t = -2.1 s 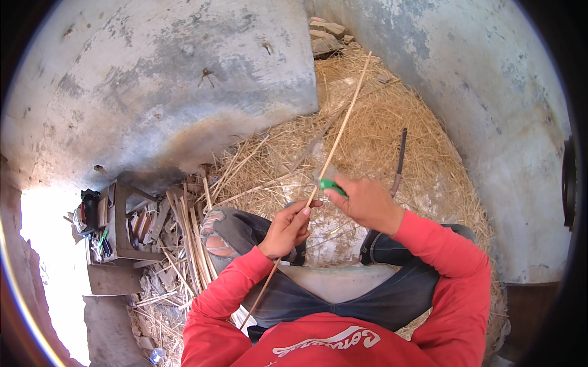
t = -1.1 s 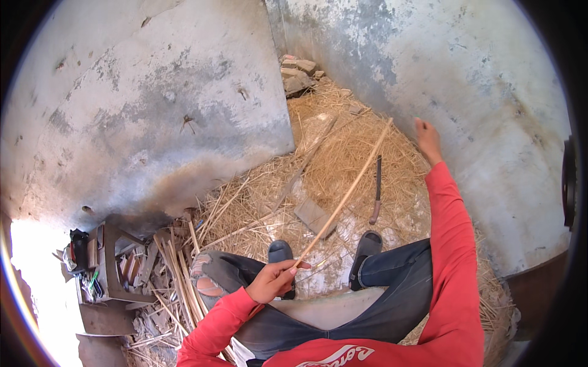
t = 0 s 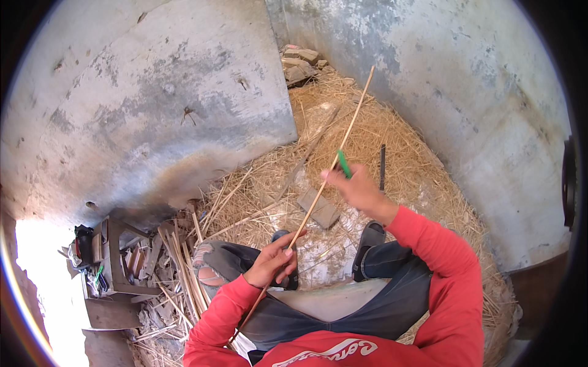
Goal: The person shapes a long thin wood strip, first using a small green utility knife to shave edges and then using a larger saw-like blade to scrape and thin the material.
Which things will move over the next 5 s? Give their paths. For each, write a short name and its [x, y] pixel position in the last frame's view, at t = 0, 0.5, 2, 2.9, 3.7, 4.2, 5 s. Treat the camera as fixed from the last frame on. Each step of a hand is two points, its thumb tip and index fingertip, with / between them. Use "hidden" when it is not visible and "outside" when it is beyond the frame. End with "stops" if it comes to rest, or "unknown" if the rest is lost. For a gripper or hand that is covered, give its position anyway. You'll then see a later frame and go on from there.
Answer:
long thin wood strip: [314, 203] [324, 195] [312, 193] [314, 195] [302, 188] [310, 197] [313, 195]
green utility knife: [345, 168] [372, 135] [338, 162] [344, 184] [328, 188] [317, 205] [333, 171]
left hand: [293, 248]/[306, 236] [293, 251]/[302, 233] [286, 244]/[297, 231] [295, 246]/[298, 228] [288, 238]/[286, 221] [294, 245]/[292, 228] [292, 248]/[292, 230]
right hand: [327, 171]/[332, 178] [372, 132]/[374, 142] [328, 174]/[335, 178] [329, 170]/[334, 195] [320, 191]/[329, 192] [321, 191]/[329, 193] [338, 162]/[348, 178]

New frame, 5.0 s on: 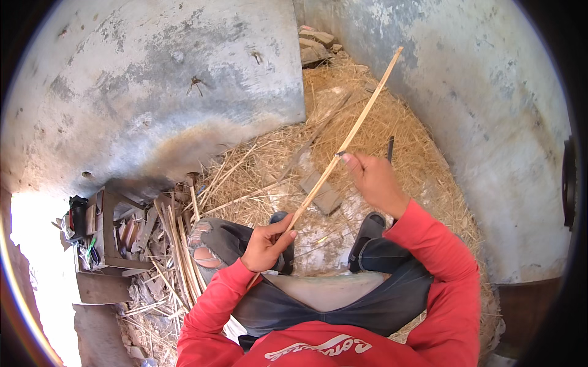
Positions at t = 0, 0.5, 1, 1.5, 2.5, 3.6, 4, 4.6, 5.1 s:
long thin wood strip: [322, 180] [321, 176] [320, 172] [313, 173] [310, 184] [315, 180] [314, 180] [307, 184] [318, 186]
green utility knife: [346, 157] [338, 163] [341, 182] [332, 194] [315, 208] [322, 204] [325, 202] [330, 183] [399, 118]
right hand: [353, 148]/[360, 166] [344, 156]/[347, 168] [340, 160]/[347, 188] [321, 205]/[327, 204] [309, 208]/[321, 209] [423, 111]/[423, 119] [323, 199]/[329, 194] [323, 187]/[328, 182] [395, 119]/[395, 127]

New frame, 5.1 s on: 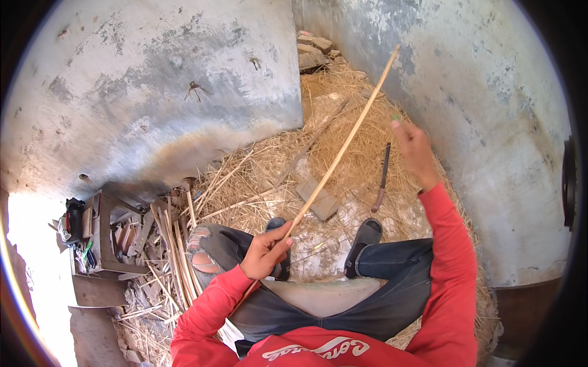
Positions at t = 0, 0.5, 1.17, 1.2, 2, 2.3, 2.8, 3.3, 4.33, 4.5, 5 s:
long thin wood strip: [315, 193] [307, 201] [311, 195] [311, 191] [307, 201] [332, 222] [298, 182] [285, 72] [311, 186] [313, 190] [304, 198]
green utility knife: [397, 126] [343, 176] [400, 123] [390, 123] [312, 223] [334, 204] [375, 165] [354, 160] [326, 199] [321, 207] [339, 171]
left hand: [290, 242]/[296, 223] [285, 240]/[295, 225] [286, 243]/[297, 227] [285, 240]/[296, 224] [286, 240]/[296, 225] [291, 261]/[303, 246] [286, 224]/[290, 205] [289, 208]/[289, 189] [298, 209]/[308, 201] [300, 213]/[308, 204] [298, 216]/[307, 209]
right hand: [392, 126]/[393, 134] [326, 188]/[338, 192] [393, 123]/[396, 133] [385, 129]/[388, 137] [313, 215]/[325, 214] [431, 120]/[430, 127] [359, 170]/[361, 167] [348, 166]/[344, 158] [322, 206]/[332, 202] [315, 212]/[328, 211] [331, 178]/[340, 175]

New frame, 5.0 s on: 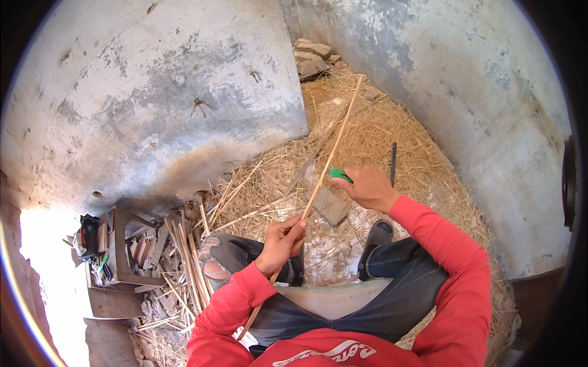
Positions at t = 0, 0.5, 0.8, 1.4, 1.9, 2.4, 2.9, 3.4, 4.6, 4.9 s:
long thin wood strip: [310, 205] [311, 204] [313, 200] [316, 197] [323, 205] [321, 207] [330, 207] [317, 188] [275, 142] [280, 140]
green utility knife: [342, 175] [331, 179] [325, 210] [332, 179] [350, 180] [401, 129] [373, 157] [384, 162] [423, 215] hidden
long dark blade with wooden handle: [393, 173] [393, 173] [393, 173] [393, 173] [393, 173] [393, 173] [393, 173] [393, 173] [396, 181] [409, 161]
left hand: [304, 222]/[313, 214] [302, 226]/[311, 217] [304, 227]/[313, 217] [300, 229]/[311, 220] [310, 235]/[317, 224] [308, 234]/[314, 223] [313, 242]/[312, 225] [252, 235]/[260, 220] [291, 143]/[290, 146] [292, 146]/[290, 147]
right hand: [334, 183]/[344, 179] [330, 185]/[333, 196] [322, 209]/[328, 203] [332, 192]/[335, 196] [343, 183]/[344, 173] [377, 133]/[383, 130] [353, 154]/[352, 163] [362, 145]/[357, 158] [396, 200]/[399, 199] [417, 167]/[420, 175]

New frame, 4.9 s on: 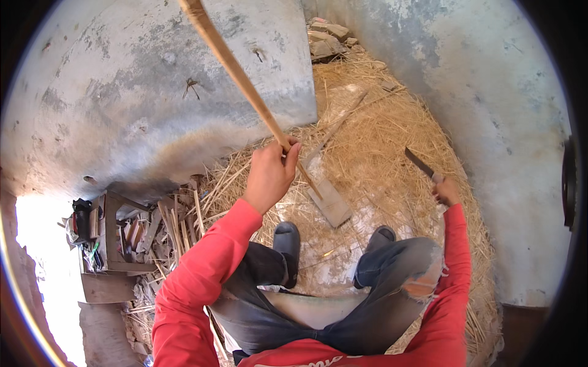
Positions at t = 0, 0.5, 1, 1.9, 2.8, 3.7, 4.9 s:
long thin wood strip: [280, 138] [274, 130] [262, 133] [271, 134] [286, 134] [280, 132] [279, 132]
long dark blade with wooden handle: [427, 171] [367, 170] [358, 182] [341, 231] [321, 235] [382, 195] [339, 210]
left hand: [294, 147]/[292, 147] [290, 143]/[288, 142] [279, 142]/[279, 140] [285, 146]/[284, 141] [296, 154]/[300, 153] [292, 146]/[294, 146] [289, 141]/[291, 141]
right hand: [434, 177]/[436, 185] [370, 234]/[377, 222] [341, 245]/[350, 236] [339, 261]/[341, 260] [333, 267]/[337, 262] [359, 249]/[361, 243] [331, 250]/[336, 248]

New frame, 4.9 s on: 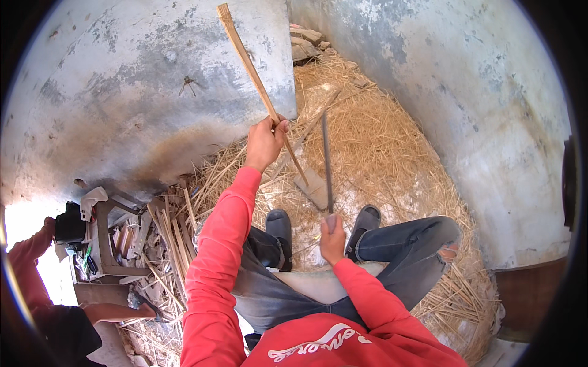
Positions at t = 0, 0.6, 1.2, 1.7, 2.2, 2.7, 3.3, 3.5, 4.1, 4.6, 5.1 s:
long thin wood strip: [274, 116] [276, 113] [271, 116] [275, 116] [278, 118] [272, 119] [271, 120] [270, 122] [282, 115] [273, 119] [282, 135]
long dark blade with wooden handle: [329, 179] [317, 207] [323, 197] [327, 197] [328, 186] [323, 182] [312, 208] [312, 211] [320, 204] [317, 211] [305, 215]
left hand: [283, 123]/[283, 124] [281, 121]/[280, 122] [284, 124]/[285, 125] [286, 125]/[287, 126] [285, 127]/[286, 128] [284, 127]/[284, 128] [281, 126]/[281, 127] [283, 125]/[282, 127] [290, 121]/[286, 131] [285, 127]/[288, 129] [294, 141]/[295, 143]
right hand: [323, 223]/[327, 222] [317, 232]/[321, 232] [321, 224]/[325, 223] [322, 220]/[325, 222] [322, 218]/[327, 218] [318, 223]/[324, 221] [312, 235]/[319, 234] [314, 236]/[319, 238] [319, 230]/[323, 230] [314, 233]/[319, 236] [311, 235]/[315, 236]

